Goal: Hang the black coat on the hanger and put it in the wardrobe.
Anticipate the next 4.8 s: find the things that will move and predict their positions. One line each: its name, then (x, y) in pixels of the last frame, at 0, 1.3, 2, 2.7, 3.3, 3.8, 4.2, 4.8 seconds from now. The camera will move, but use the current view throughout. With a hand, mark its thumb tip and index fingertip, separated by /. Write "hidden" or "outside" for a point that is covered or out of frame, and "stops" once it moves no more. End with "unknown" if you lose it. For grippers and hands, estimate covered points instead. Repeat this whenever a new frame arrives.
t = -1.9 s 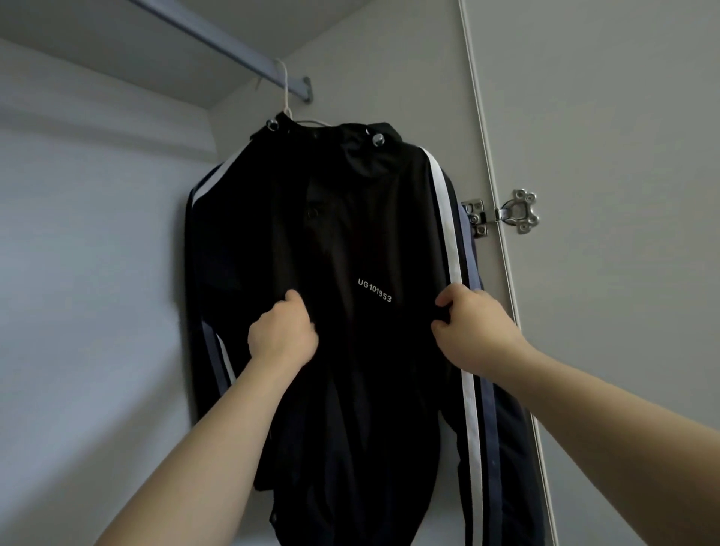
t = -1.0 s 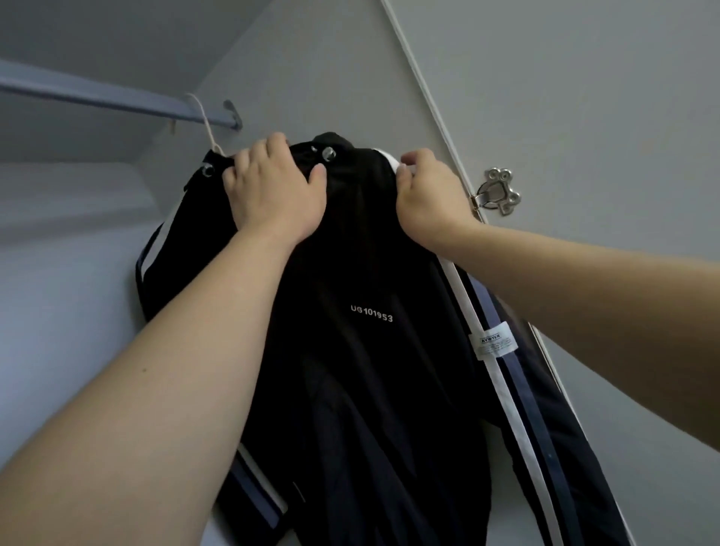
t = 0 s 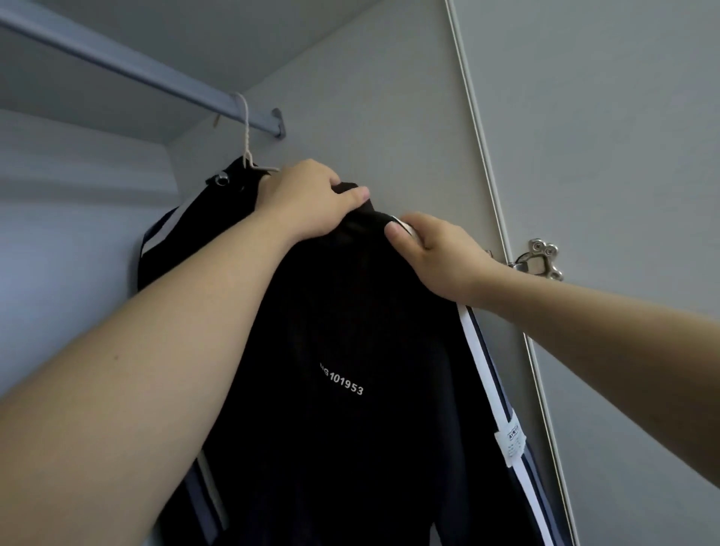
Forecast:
black coat with striped sleeves: (332, 383) (291, 345) (293, 340) (300, 341) (317, 337) (325, 340) (326, 354) (322, 336)
left hand: (370, 186)/(329, 213) (242, 116)/(246, 163) (136, 241)/(119, 243) (125, 233)/(141, 249) (154, 200)/(164, 230) (174, 224)/(167, 245) (120, 254)/(126, 267) (150, 202)/(171, 228)
right hand: (387, 226)/(394, 245) (306, 177)/(317, 196) (326, 156)/(337, 180) (361, 178)/(360, 182) (372, 179)/(372, 178) (415, 172)/(419, 181) (421, 168)/(441, 194) (392, 159)/(406, 190)

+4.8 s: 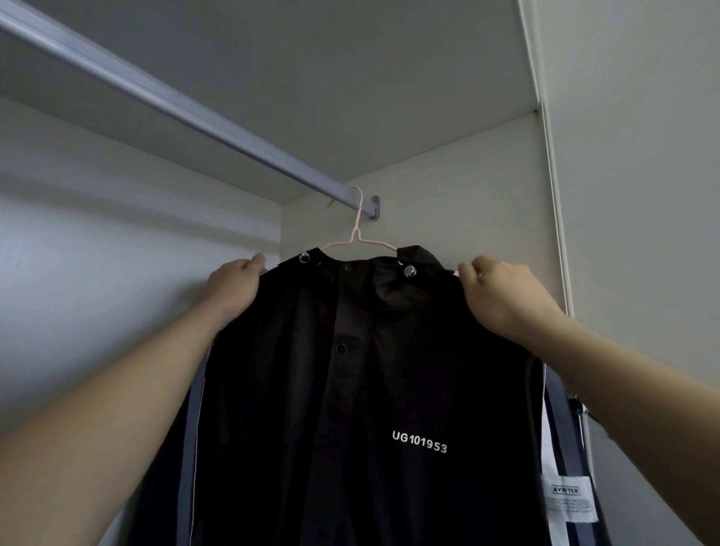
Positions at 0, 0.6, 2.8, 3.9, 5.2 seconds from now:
black coat with striped sleeves: (366, 411) (361, 389) (337, 375) (340, 373) (376, 420)
left hand: (260, 255)/(268, 276) (321, 251)/(317, 266) (270, 235)/(271, 246) (304, 244)/(290, 265) (213, 307)/(237, 310)
right hand: (469, 263)/(477, 292) (403, 244)/(415, 274) (411, 242)/(412, 239) (414, 242)/(418, 257) (438, 253)/(439, 264)

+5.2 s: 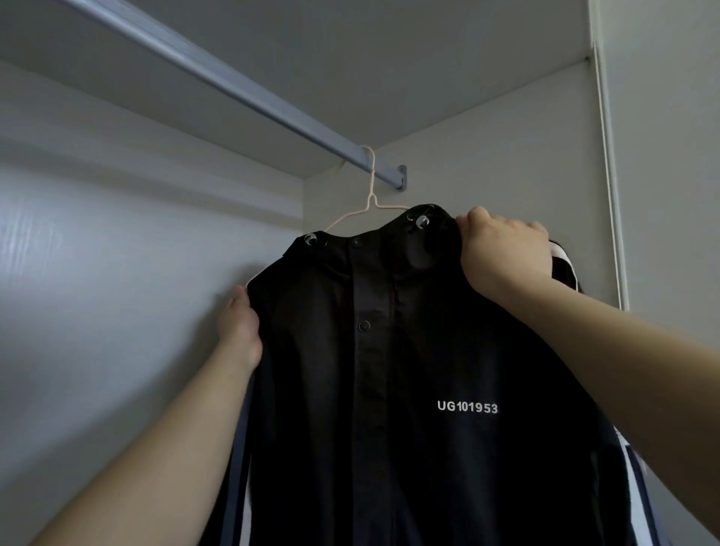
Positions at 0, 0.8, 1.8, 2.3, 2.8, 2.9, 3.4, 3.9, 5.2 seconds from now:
black coat with striped sleeves: (405, 394) (406, 404) (391, 437) (390, 442) (393, 443) (387, 445) (403, 489) (458, 345) (458, 345)
left hand: (240, 281)/(263, 285) (265, 252)/(265, 270) outside outside outside outside outside/(358, 540) (532, 391)/(516, 379) outside
right hand: (473, 221)/(473, 233) (521, 238)/(547, 245) outside outside outside outside outside (600, 395)/(578, 398) (364, 88)/(339, 150)

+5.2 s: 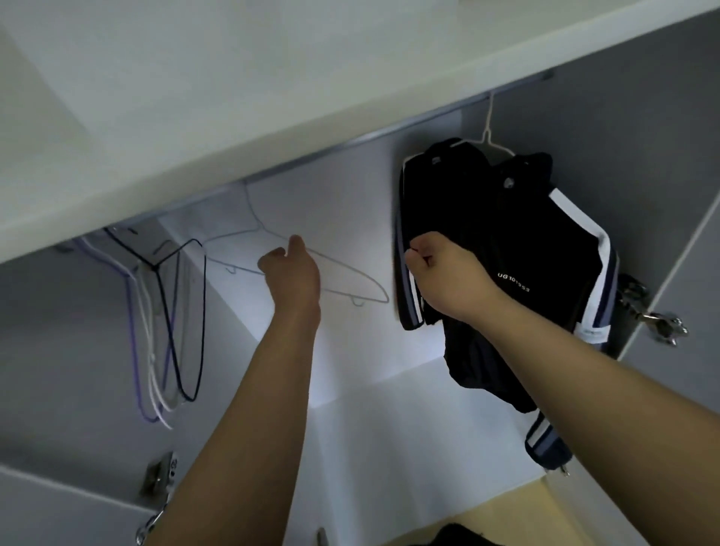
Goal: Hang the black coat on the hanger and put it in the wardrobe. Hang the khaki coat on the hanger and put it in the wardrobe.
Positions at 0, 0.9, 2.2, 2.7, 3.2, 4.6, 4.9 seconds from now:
white wire hanger: (287, 261) (377, 219) hidden hidden hidden hidden hidden
left hand: (299, 237)/(297, 256) (379, 190)/(369, 182) unknown
right hand: (410, 247)/(412, 239) (451, 221)/(443, 222) unknown

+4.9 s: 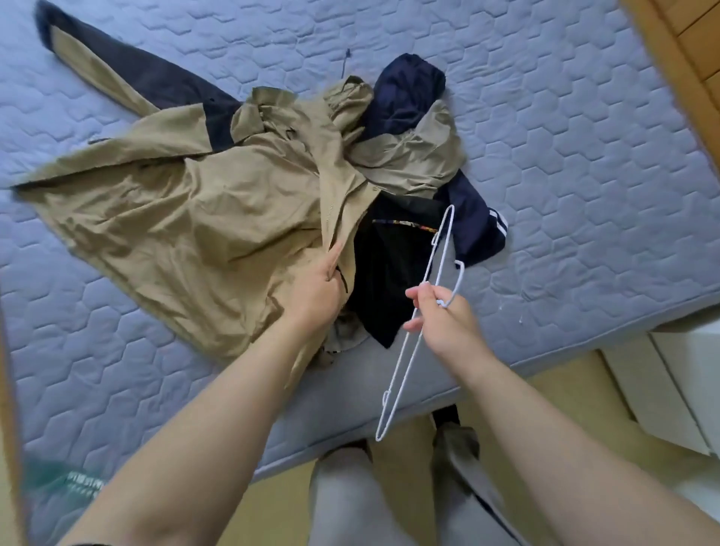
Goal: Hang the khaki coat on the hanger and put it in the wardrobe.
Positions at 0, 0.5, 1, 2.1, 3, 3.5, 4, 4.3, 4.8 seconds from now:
white wire hanger: (422, 315) (498, 340) (509, 366) outside hidden hidden outside outside (694, 473)
khaki coat: (219, 208) (306, 251) (338, 338) (477, 331) (473, 354) (521, 344) (566, 378) (503, 353) (413, 393)
left hand: (332, 276)/(337, 236) (429, 365)/(463, 369) (528, 471)/(500, 421) (691, 176)/(712, 186) (426, 347)/(410, 309) (461, 344)/(420, 355) (643, 361)/(534, 310) (577, 327)/(472, 525) (328, 442)/(317, 423)
right hand: (424, 283)/(406, 295) (456, 276)/(452, 317) (489, 328)/(464, 318) outside outside unknown

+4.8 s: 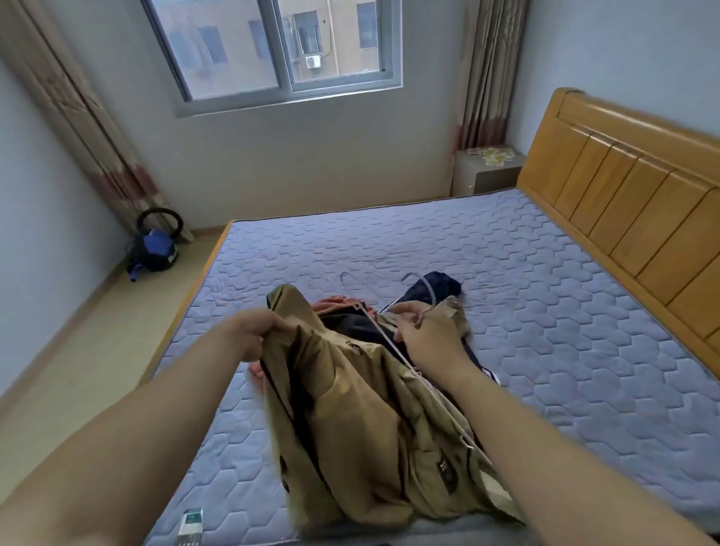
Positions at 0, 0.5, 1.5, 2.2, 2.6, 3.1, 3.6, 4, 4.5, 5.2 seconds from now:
white wire hanger: (407, 355) (383, 394) (398, 436) (372, 375) (344, 350) (308, 359) (298, 360) (304, 323) (274, 321) outside
khaki coat: (360, 422) (356, 432) (367, 400) (336, 391) (333, 362) (314, 338) (303, 383) (301, 375) (289, 380) (99, 480)
left hand: (294, 335)/(294, 340) (304, 330)/(308, 321) (379, 344)/(373, 332) (363, 309)/(328, 330) (326, 289)/(309, 295) (281, 265)/(278, 255) (265, 271)/(254, 266) (278, 274)/(226, 257) (249, 279)/(196, 274) (20, 367)/(10, 372)
right hand: (401, 315)/(390, 312) (393, 366)/(386, 331) (402, 290)/(385, 339) (391, 348)/(374, 337) (368, 369)/(376, 326) (362, 384)/(367, 366) (373, 321)/(365, 328) (391, 269)/(390, 281) (337, 256)/(351, 263) (96, 353)/(106, 321)

